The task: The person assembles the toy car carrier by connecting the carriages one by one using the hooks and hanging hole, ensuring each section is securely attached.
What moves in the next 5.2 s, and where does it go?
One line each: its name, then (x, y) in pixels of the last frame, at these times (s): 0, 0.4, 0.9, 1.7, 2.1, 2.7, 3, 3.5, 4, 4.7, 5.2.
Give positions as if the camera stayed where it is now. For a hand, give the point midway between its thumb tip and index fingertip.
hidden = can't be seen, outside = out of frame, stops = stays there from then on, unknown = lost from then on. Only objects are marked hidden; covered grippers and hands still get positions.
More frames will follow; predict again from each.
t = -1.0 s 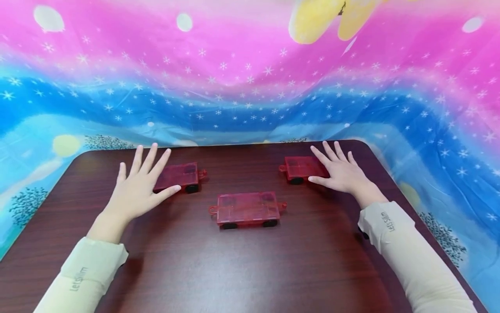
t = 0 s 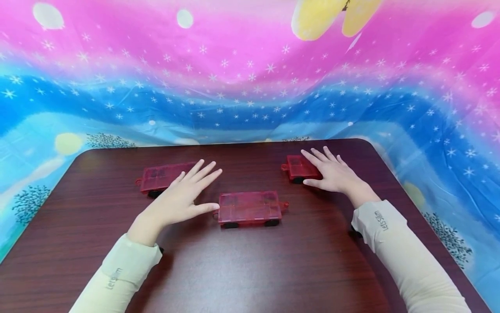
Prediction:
red translucent toy carriage: (312, 168) (312, 168) (312, 168) (318, 172) (322, 177) (325, 185) (324, 189) (322, 194) (322, 199) (318, 200) (318, 200)
left hand: (222, 189) (235, 199) (238, 207) stops
right hand: (306, 166) (306, 168) (307, 169) (313, 175) (317, 180) (321, 189) (320, 192) (319, 198) (319, 203) (314, 204) (315, 204)

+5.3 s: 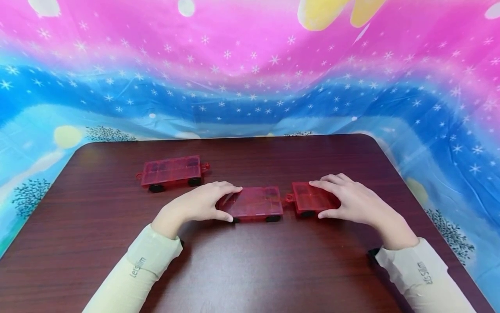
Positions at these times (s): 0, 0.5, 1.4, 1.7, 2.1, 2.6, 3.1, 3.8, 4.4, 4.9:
red translucent toy carriage: (172, 172) (172, 172) (172, 172) (172, 172) (172, 172) (174, 171) (174, 171) (176, 173) (176, 180) (174, 187)
left hand: (239, 204) (240, 205) (220, 203) (192, 190) (175, 175) (175, 173) (176, 173) (178, 176) (176, 183) (172, 190)
right hand: (318, 201) (316, 202) (306, 194) (286, 190) (269, 195) (253, 203) (249, 207) stops

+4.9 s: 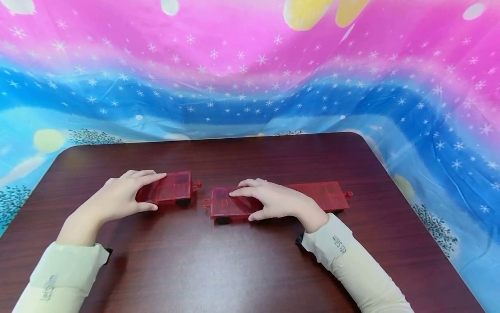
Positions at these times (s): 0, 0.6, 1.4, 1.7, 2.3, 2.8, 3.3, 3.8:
red translucent toy carriage: (163, 190) (159, 200) (163, 208) stops
left hand: (161, 193) (159, 204) (164, 213) unknown

